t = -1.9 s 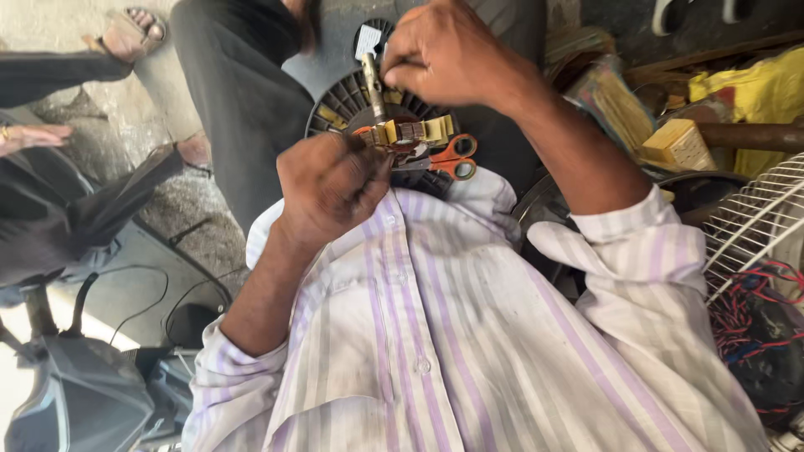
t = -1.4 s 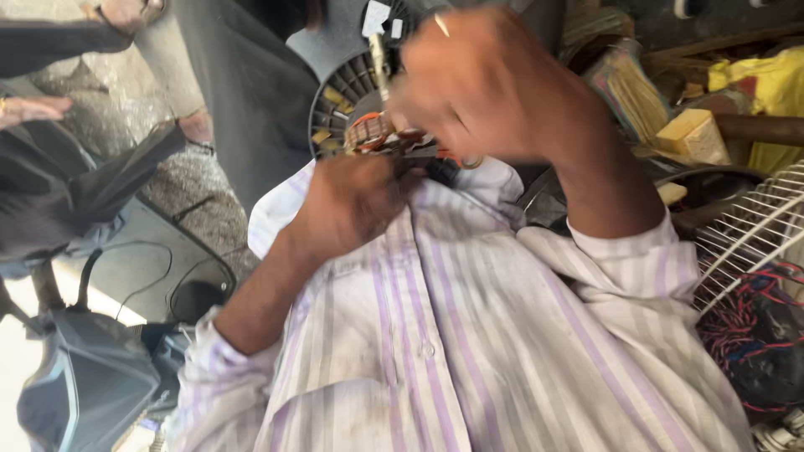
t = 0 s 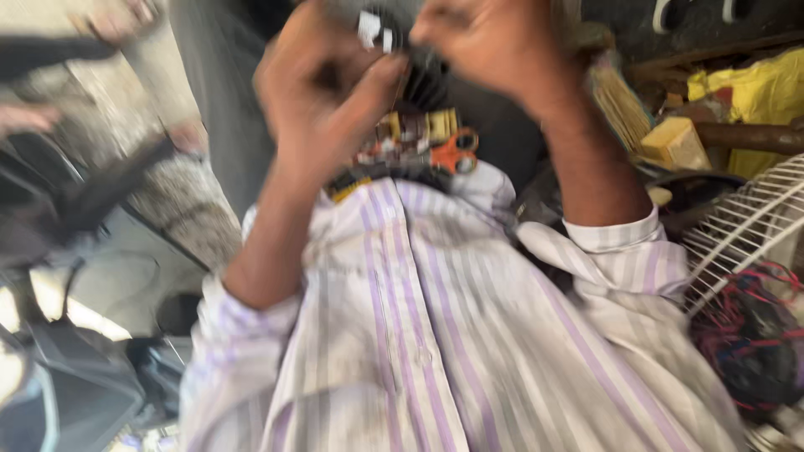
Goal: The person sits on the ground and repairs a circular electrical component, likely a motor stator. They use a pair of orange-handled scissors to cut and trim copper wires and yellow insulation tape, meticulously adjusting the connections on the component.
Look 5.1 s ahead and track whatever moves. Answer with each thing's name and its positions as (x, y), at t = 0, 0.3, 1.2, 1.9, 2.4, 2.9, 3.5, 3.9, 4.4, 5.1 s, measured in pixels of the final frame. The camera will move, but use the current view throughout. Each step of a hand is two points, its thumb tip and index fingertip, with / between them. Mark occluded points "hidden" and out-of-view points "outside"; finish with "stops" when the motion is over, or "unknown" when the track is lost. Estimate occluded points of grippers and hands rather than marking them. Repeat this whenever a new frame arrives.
left hand: (391, 63)/(363, 70) (404, 151)/(403, 146) (408, 110)/(388, 113) (436, 86)/(416, 76) (392, 122)/(379, 119) (391, 178)/(381, 174) (393, 175)/(387, 183) (384, 150)/(378, 80) (390, 154)/(365, 94) (380, 90)/(370, 91)
right hand: (414, 60)/(423, 56) (439, 172)/(446, 167) (423, 60)/(424, 43) (454, 49)/(474, 48) (413, 54)/(422, 41) (403, 92)/(407, 83) (393, 101)/(405, 95) (427, 48)/(433, 41) (417, 39)/(423, 35) (427, 134)/(436, 126)

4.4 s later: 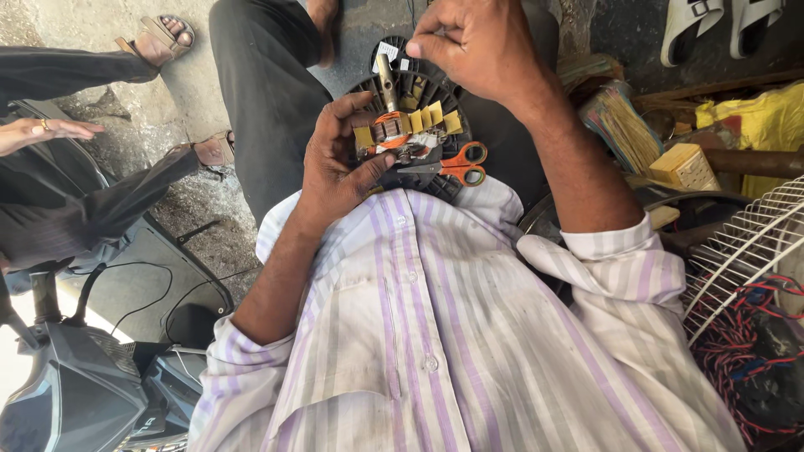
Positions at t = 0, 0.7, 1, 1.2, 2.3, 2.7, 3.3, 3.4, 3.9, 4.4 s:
motor stator with shaft and yellow insulation: (397, 127) (389, 129) (389, 130) (390, 132) (402, 123) (407, 116) (409, 111) (411, 106) (401, 107) (402, 110)
left hand: (392, 157)/(367, 98) (382, 94)/(372, 96) (386, 160)/(321, 63) (394, 167)/(322, 93) (367, 160)/(382, 146) (399, 150)/(399, 138) (413, 147)/(415, 133) (413, 124)/(398, 71) (430, 132)/(428, 112) (406, 131)/(398, 109)
right hand: (419, 44)/(425, 40) (428, 137)/(436, 129) (433, 199)/(442, 197) (430, 206)/(433, 200) (440, 193)/(438, 188) (448, 194)/(440, 185) (420, 65)/(419, 57) (427, 37)/(427, 24) (428, 126)/(434, 111) (426, 127)/(431, 107)

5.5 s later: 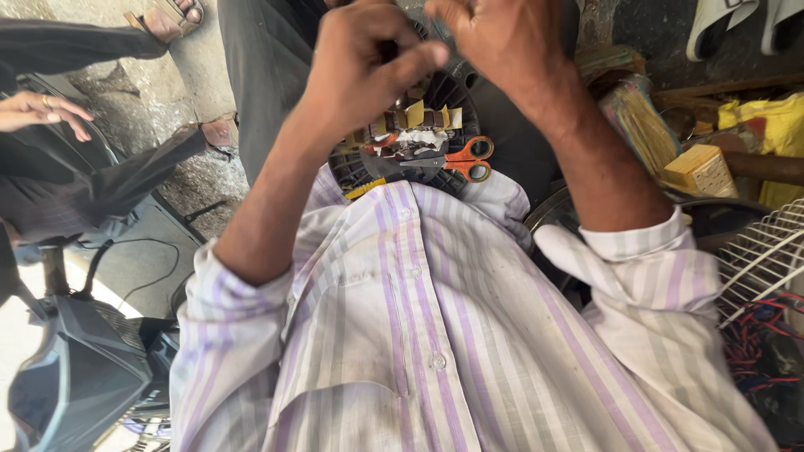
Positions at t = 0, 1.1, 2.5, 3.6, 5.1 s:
orange-handled scissors: (457, 161) (457, 161) (473, 153) (437, 185) (392, 197)
motor stator with shaft and yellow insulation: (408, 121) (421, 129) (426, 127) (434, 126) (417, 133)
left hand: (433, 61)/(404, 62) (399, 154)/(413, 150) (406, 157)/(416, 130) (405, 149)/(406, 134) (371, 164)/(373, 152)
right hand: (428, 20)/(444, 15) (464, 135)/(472, 138) (485, 181)/(469, 161) (467, 209)/(420, 175) (413, 213)/(389, 187)

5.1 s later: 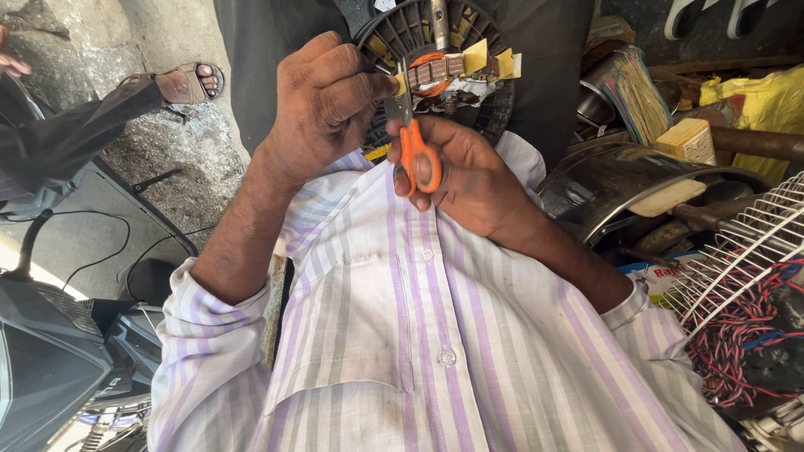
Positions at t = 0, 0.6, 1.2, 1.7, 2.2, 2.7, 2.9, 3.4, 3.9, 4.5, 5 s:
orange-handled scissors: (411, 141) (460, 139) (489, 119) stops
motor stator with shaft and yellow insulation: (442, 68) (451, 56) (471, 25) (474, 10) outside stops
left hand: (380, 104)/(387, 87) (370, 142)/(399, 140) (449, 77)/(452, 44) (437, 80)/(440, 43) (452, 1)/outside outside (447, 37)/(459, 29) outside outside outside outside
right hand: (429, 164)/(398, 134) (480, 157)/(476, 154) (472, 39)/(484, 17) (477, 71)/(464, 44) (444, 78)/(470, 88) outside (476, 118)/(464, 112) (463, 116)/(467, 121) (457, 81)/(481, 88) (455, 148)/(477, 139) (466, 127)/(468, 127)

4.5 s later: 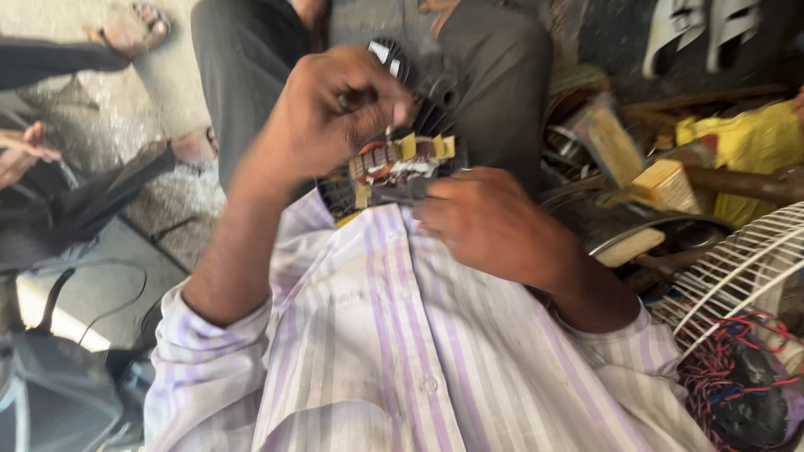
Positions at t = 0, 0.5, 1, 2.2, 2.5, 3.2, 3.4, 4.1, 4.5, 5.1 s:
motor stator with shaft and yellow insulation: (397, 156) (397, 156) (405, 144) (403, 148) (403, 148) (403, 148) (403, 148) (407, 139) (393, 142) (403, 138)
left hand: (417, 102)/(424, 94) (419, 98)/(420, 93) (411, 176)/(403, 172) (408, 86)/(408, 82) (434, 134)/(420, 122) (440, 87)/(414, 76) (420, 126)/(423, 114) (392, 164)/(403, 154) (410, 94)/(408, 82) (418, 162)/(402, 81)
right hand: (420, 221)/(438, 212) (431, 197)/(432, 198) (505, 170)/(507, 156) (428, 186)/(436, 192) (450, 74)/(459, 71) (450, 37)/(452, 36) (426, 180)/(435, 176) (438, 169)/(441, 160) (400, 184)/(419, 182) (419, 71)/(423, 44)

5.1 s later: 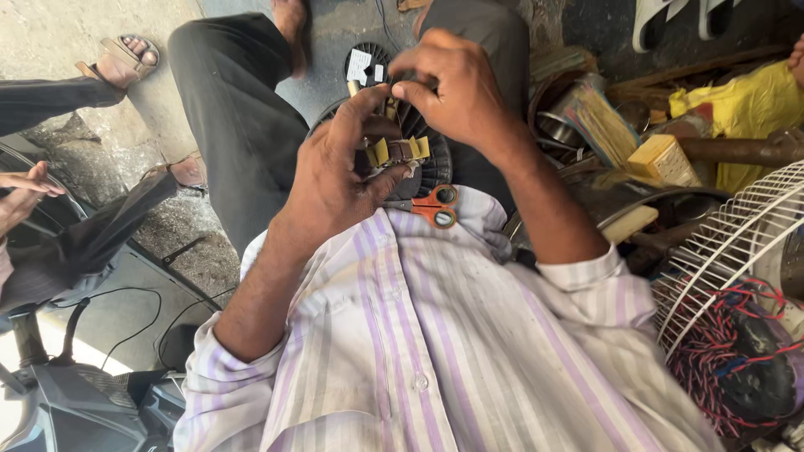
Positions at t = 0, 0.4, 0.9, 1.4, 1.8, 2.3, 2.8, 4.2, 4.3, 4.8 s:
motor stator with shaft and yellow insulation: (387, 151) (395, 154) (398, 154) (417, 137) (402, 148) (423, 167) stops
left hand: (404, 172)/(382, 97) (420, 174)/(409, 98) (431, 163)/(426, 150) (397, 168)/(396, 153) (389, 130)/(383, 117) (409, 105)/(395, 105) (403, 129)/(401, 124) (390, 137)/(386, 135) (374, 176)/(384, 164) (396, 146)/(373, 146)
right hand: (400, 89)/(401, 64) (423, 167)/(430, 158) (422, 166)/(426, 156) (416, 145)/(410, 118) (426, 157)/(411, 138) (400, 91)/(421, 88) (423, 91)/(435, 86) (413, 206)/(428, 202) (424, 215)/(433, 205) (399, 114)/(407, 106)

